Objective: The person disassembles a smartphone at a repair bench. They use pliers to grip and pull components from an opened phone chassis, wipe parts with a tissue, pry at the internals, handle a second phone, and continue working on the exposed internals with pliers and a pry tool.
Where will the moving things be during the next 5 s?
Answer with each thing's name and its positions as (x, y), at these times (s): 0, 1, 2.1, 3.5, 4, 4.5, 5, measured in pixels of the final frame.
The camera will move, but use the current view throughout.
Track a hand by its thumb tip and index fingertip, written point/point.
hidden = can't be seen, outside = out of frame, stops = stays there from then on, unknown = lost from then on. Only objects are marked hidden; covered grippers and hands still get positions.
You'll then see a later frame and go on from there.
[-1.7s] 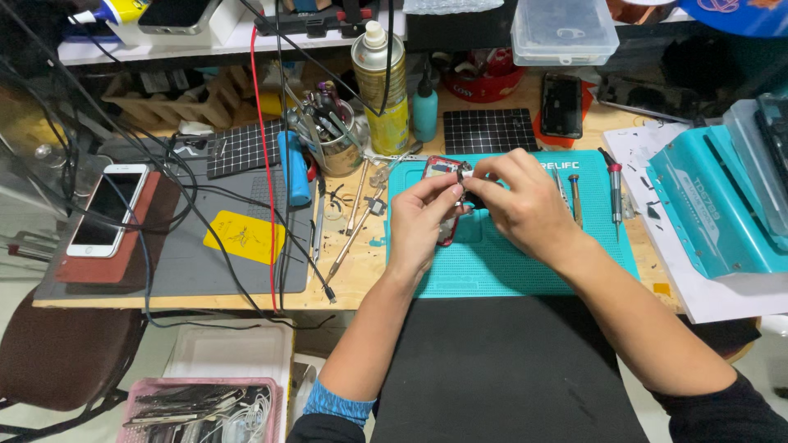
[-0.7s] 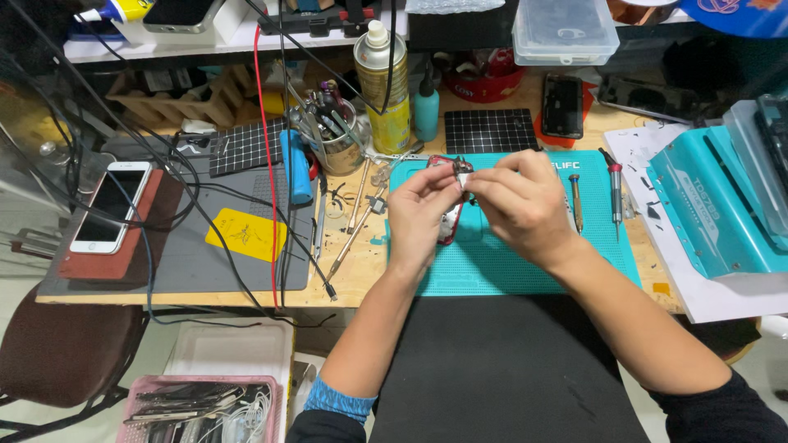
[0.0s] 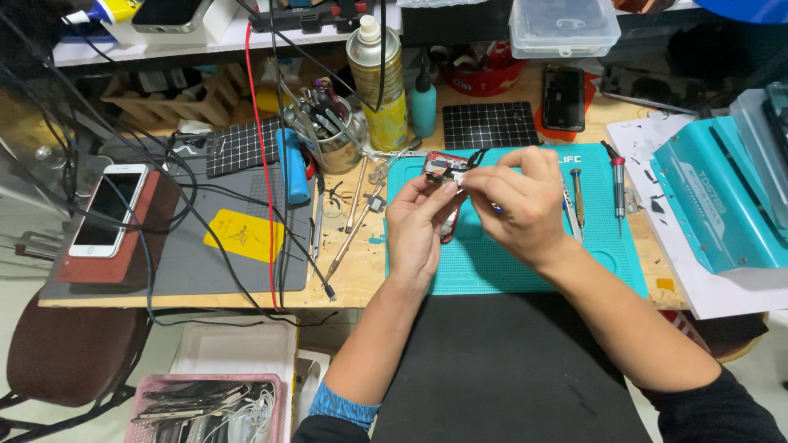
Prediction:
small black phone circuit board: (447, 180) (460, 185) (454, 173) (482, 192) (467, 194) (453, 193) (470, 188)
crumpled white tissue: (459, 177) (473, 171) (494, 177) (504, 184) (468, 181) (471, 191) (530, 145)
left hand: (447, 187)/(442, 176) (452, 191)/(448, 187) (444, 174)/(445, 173) (471, 193)/(474, 178) (464, 187)/(463, 176) (463, 188)/(464, 178) (455, 189)/(457, 176)
right hand: (467, 187)/(466, 181) (480, 175)/(485, 174) (498, 175)/(497, 155) (502, 179)/(506, 170) (474, 186)/(476, 179) (473, 180)/(477, 177) (535, 152)/(542, 135)

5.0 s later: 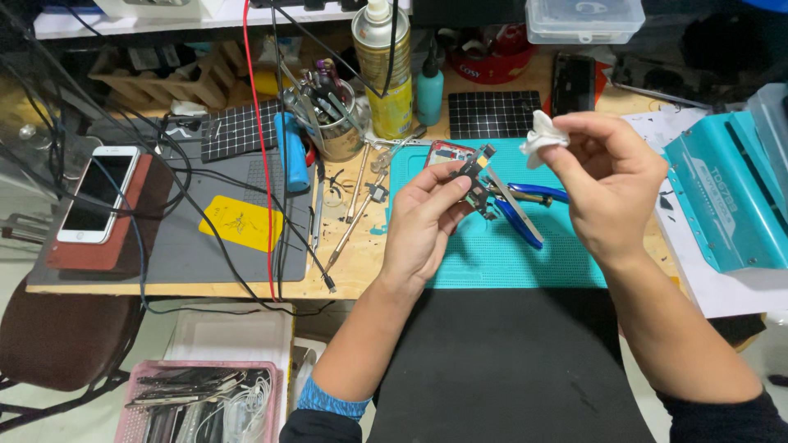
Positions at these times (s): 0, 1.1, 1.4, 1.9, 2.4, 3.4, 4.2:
small black phone circuit board: (477, 181) (471, 178) (464, 168) (453, 164) (459, 162) (467, 165) (458, 164)
crumpled white tissue: (542, 138) (482, 164) (476, 188) (518, 180) (496, 175) (465, 174) (483, 186)
left hand: (461, 181)/(463, 167) (461, 185)/(453, 157) (451, 183)/(443, 160) (442, 181)/(434, 157) (447, 180)/(440, 155) (456, 184)/(463, 181) (442, 179)/(451, 176)
right hand: (547, 145)/(555, 128) (492, 179)/(494, 164) (484, 204)/(477, 194) (533, 180)/(530, 175) (514, 177)/(513, 165) (482, 179)/(484, 171) (490, 188)/(490, 176)

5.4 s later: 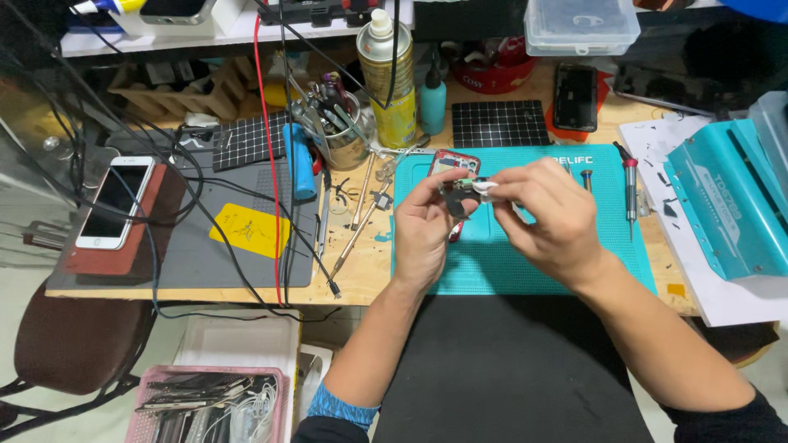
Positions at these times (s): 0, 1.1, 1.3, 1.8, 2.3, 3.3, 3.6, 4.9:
small black phone circuit board: (458, 197) (457, 203) (454, 199) (443, 195) (459, 197) (518, 189) (505, 178) (387, 164)
crumpled white tissue: (484, 188) (514, 174) (480, 185) (478, 186) (514, 179) (561, 215) (541, 211) (541, 211)
metal tweezers: (570, 179) (570, 179) (570, 179) (570, 179) (570, 179) (570, 179) (568, 181) (552, 196)
left hand: (470, 204)/(463, 171) (474, 208)/(472, 174) (472, 206)/(472, 172) (458, 196)/(453, 180) (458, 206)/(455, 192) (524, 191)/(533, 182) (508, 181)/(511, 170) (392, 167)/(390, 158)
right hand: (494, 196)/(496, 188) (526, 171)/(524, 160) (490, 188)/(489, 177) (480, 188)/(477, 176) (517, 179)/(513, 168) (578, 208)/(564, 188) (559, 194)/(572, 180) (536, 162)/(534, 148)

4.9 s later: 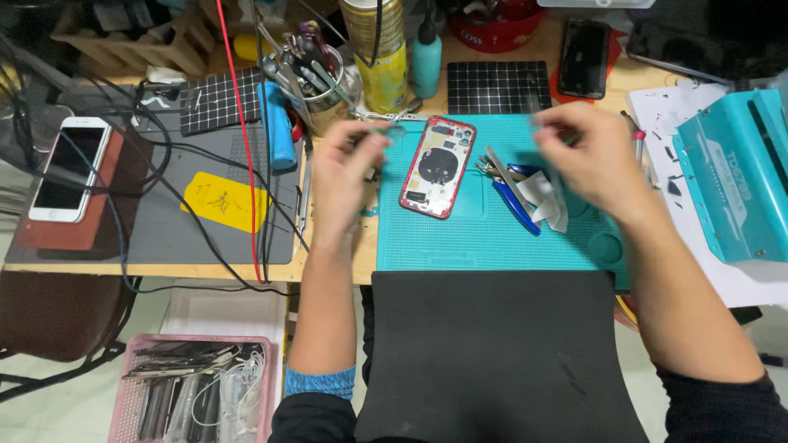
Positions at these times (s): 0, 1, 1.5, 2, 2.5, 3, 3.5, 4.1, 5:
small black phone circuit board: (376, 133) (312, 131) (326, 138) (331, 138) (328, 119) (280, 132) (265, 147) (300, 145) (481, 129)
metal tweezers: (552, 172) hidden hidden hidden hidden (337, 150) hidden hidden (514, 137)
small brush tool with dark end: hidden hidden hidden hidden hidden hidden (343, 99) (348, 70) (400, 126)
left hand: (381, 136)/(379, 126) (322, 111)/(315, 90) (337, 121)/(333, 115) (342, 128)/(338, 120) (330, 113)/(326, 104) (282, 120)/(278, 111) (269, 140)/(261, 132) (305, 140)/(301, 130) (482, 134)/(487, 119)
right hand: (537, 133)/(536, 117) (364, 40)/(363, 40) (351, 87)/(353, 77) (350, 115)/(355, 112) (346, 79)/(359, 65) (345, 139)/(337, 113) (326, 116)/(329, 101) (325, 35)/(337, 32) (503, 149)/(499, 128)

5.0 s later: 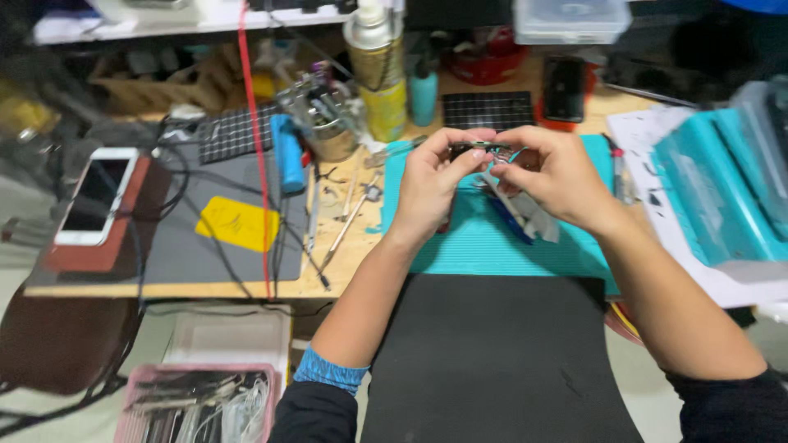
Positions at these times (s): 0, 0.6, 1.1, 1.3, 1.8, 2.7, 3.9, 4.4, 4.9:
small black phone circuit board: (474, 149) (484, 172) (473, 180) (475, 184) (474, 191) (468, 188) (461, 183) (460, 188) (460, 189)
metal tweezers: (505, 155) (545, 180) (522, 178) (523, 180) (514, 190) stops
left hand: (475, 153)/(479, 140) (492, 173)/(494, 163) (487, 181)/(489, 170) (489, 188)/(490, 176) (483, 193)/(482, 184) (476, 193)/(476, 184) (471, 186)/(472, 177) (468, 193)/(471, 183) (469, 194)/(472, 186)
right hand: (495, 167)/(490, 148) (550, 180)/(557, 166) (535, 189)/(528, 178) (535, 195)/(526, 180) (530, 208)/(517, 192) (516, 205)/(507, 189) (522, 200)/(509, 185) (516, 205)/(505, 190) (517, 206)/(508, 191)

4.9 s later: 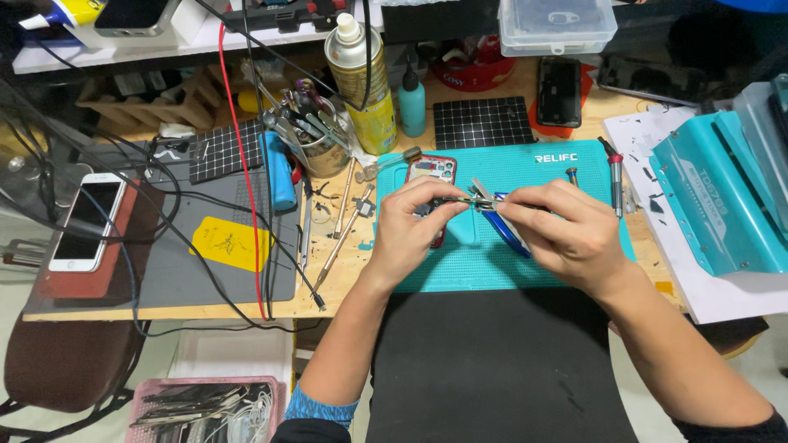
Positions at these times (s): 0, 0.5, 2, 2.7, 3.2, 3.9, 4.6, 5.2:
small black phone circuit board: (453, 203) (453, 203) (455, 205) (451, 207) (463, 205) (465, 204) (469, 193) (464, 186)
left hand: (463, 208)/(466, 199) (465, 207)/(467, 198) (466, 209)/(468, 198) (460, 210)/(460, 197) (459, 211)/(462, 197) (458, 209)/(459, 199) (456, 191)/(457, 189) (455, 188)/(453, 177)
right hand: (512, 219)/(501, 206) (511, 219)/(501, 205) (511, 219)/(502, 208) (513, 223)/(507, 209) (513, 228)/(504, 215) (514, 223)/(497, 212) (517, 207)/(500, 199) (525, 204)/(506, 196)

